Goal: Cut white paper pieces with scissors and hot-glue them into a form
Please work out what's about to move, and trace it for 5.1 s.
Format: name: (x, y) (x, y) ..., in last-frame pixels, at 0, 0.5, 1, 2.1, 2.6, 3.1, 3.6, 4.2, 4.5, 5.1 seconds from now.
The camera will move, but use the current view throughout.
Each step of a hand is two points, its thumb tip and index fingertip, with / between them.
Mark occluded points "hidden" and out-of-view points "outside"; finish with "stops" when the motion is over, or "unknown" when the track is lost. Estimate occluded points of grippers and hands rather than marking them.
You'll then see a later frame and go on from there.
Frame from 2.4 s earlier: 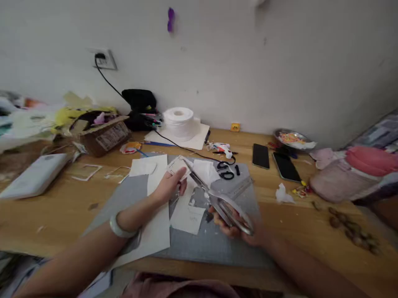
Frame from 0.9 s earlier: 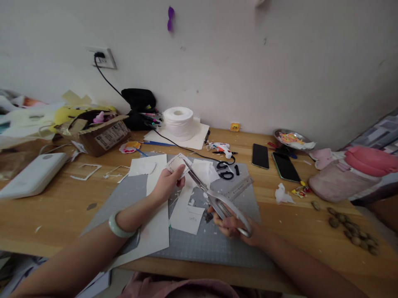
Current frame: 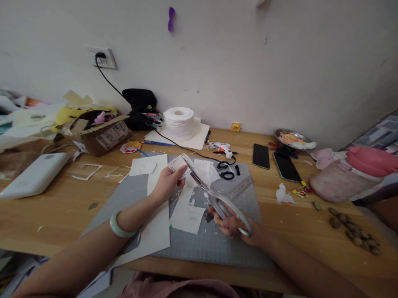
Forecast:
small white patterned paper piece: (180, 164) (179, 165) (178, 165) (178, 166) (177, 167) (176, 167) (176, 166) (174, 165) (172, 163) (176, 166)
left hand: (187, 167)/(183, 184) (187, 166)/(184, 184) (186, 166)/(185, 183) (184, 167)/(182, 183) (182, 166)/(181, 182) (183, 167)/(181, 183) (183, 167)/(181, 182) (180, 166)/(180, 182) (177, 164)/(177, 179) (182, 168)/(180, 182)
right hand: (224, 225)/(211, 215) (222, 226)/(210, 217) (220, 227)/(209, 216) (223, 231)/(211, 217) (235, 218)/(211, 217) (230, 225)/(211, 218) (224, 231)/(210, 218) (234, 216)/(211, 217) (235, 216)/(212, 218) (225, 224)/(211, 218)

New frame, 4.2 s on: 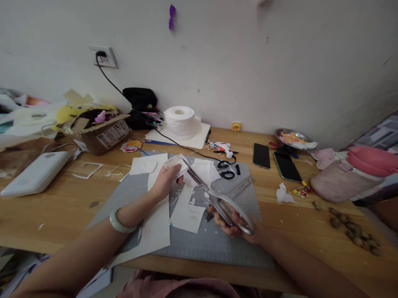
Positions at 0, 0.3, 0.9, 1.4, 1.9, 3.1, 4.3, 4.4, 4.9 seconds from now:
small white patterned paper piece: (175, 164) (172, 162) (176, 166) (175, 166) (175, 165) (175, 165) (176, 164) (176, 162) (167, 155)
left hand: (180, 166)/(180, 181) (177, 163)/(177, 178) (182, 167)/(181, 181) (181, 167)/(180, 182) (180, 166)/(179, 181) (180, 166)/(178, 181) (179, 165)/(170, 176) (180, 164)/(172, 174) (171, 156)/(167, 168)
right hand: (234, 216)/(211, 217) (235, 215)/(212, 217) (225, 223)/(211, 217) (231, 218)/(212, 218) (233, 213)/(212, 216) (228, 217)/(211, 217) (233, 213)/(214, 214) (225, 210)/(214, 208) (226, 219)/(222, 198)

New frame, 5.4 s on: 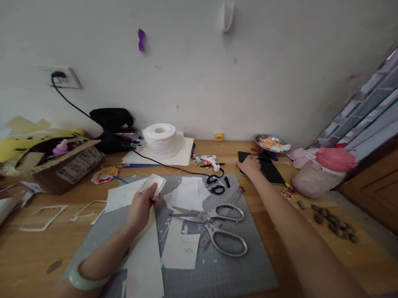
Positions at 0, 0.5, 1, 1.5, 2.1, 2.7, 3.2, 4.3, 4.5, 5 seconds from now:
small white patterned paper piece: (153, 185) (153, 186) (156, 187) (158, 188) (174, 193) (171, 191) (171, 191) stops
left hand: (159, 186)/(155, 198) (159, 185)/(155, 195) (162, 185)/(159, 197) (162, 187)/(162, 201) (182, 198)/(173, 215) (179, 194)/(172, 212) (179, 193)/(171, 211) (176, 190)/(170, 209) stops
right hand: (240, 162)/(246, 159) (241, 160)/(252, 158) (247, 162)/(250, 160) (255, 160)/(257, 158) (228, 165)/(226, 169) (251, 160)/(251, 165) (252, 160)/(253, 158) (250, 155)/(250, 154) (251, 155)/(251, 154) (255, 154)/(253, 158)

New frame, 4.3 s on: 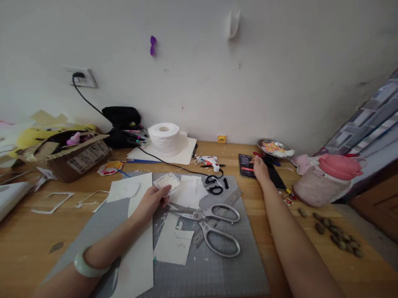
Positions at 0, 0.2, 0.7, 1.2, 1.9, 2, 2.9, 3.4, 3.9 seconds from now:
small white patterned paper piece: (167, 183) (167, 183) (167, 183) (172, 186) (193, 215) (192, 211) (192, 213) (192, 208) (191, 209)
left hand: (174, 185)/(167, 202) (174, 185)/(167, 201) (174, 186)/(167, 202) (179, 189)/(171, 205) (193, 212)/(188, 220) (189, 206)/(186, 214) (190, 204)/(182, 213) (193, 214)/(188, 221) (192, 219)/(187, 221)
right hand: (251, 157)/(252, 156) (252, 157)/(253, 157) (256, 156)/(254, 160) (243, 146)/(238, 153) (194, 221)/(196, 225) (193, 221)/(195, 225) (194, 215)/(197, 221) (196, 210)/(200, 217) (195, 212)/(199, 217)

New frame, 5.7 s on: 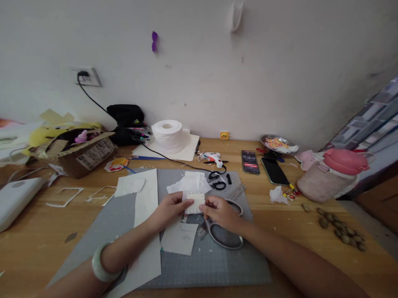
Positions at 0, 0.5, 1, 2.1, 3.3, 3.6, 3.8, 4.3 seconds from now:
large silver scissors: (211, 223) (211, 223) (211, 223) (211, 223) (208, 212) (214, 208) (218, 208) (210, 213)
small white patterned paper piece: (194, 203) (194, 203) (194, 203) (192, 208) (179, 185) (171, 178) stops
left hand: (195, 201)/(190, 208) (195, 200)/(190, 208) (195, 200)/(189, 209) (196, 203)/(193, 210) (180, 182)/(177, 193) (172, 176)/(170, 187) stops
right hand: (199, 207)/(203, 213) (198, 206)/(204, 213) (198, 208)/(205, 213) (200, 206)/(203, 212) (221, 224)/(221, 212) (226, 216)/(226, 219) (238, 214)/(223, 226) (239, 224)/(218, 236)

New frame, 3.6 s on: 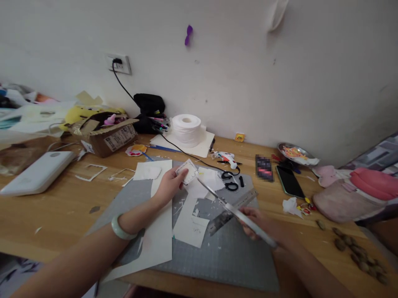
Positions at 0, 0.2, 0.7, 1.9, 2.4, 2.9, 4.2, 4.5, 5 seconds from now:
left hand: (189, 169)/(185, 180) (189, 169)/(185, 179) (191, 170)/(187, 180) (194, 174)/(191, 169) (193, 173)/(194, 173) stops
right hand: (239, 217)/(237, 221) (253, 218)/(234, 227) (253, 228)/(230, 235) (246, 233)/(223, 234) stops

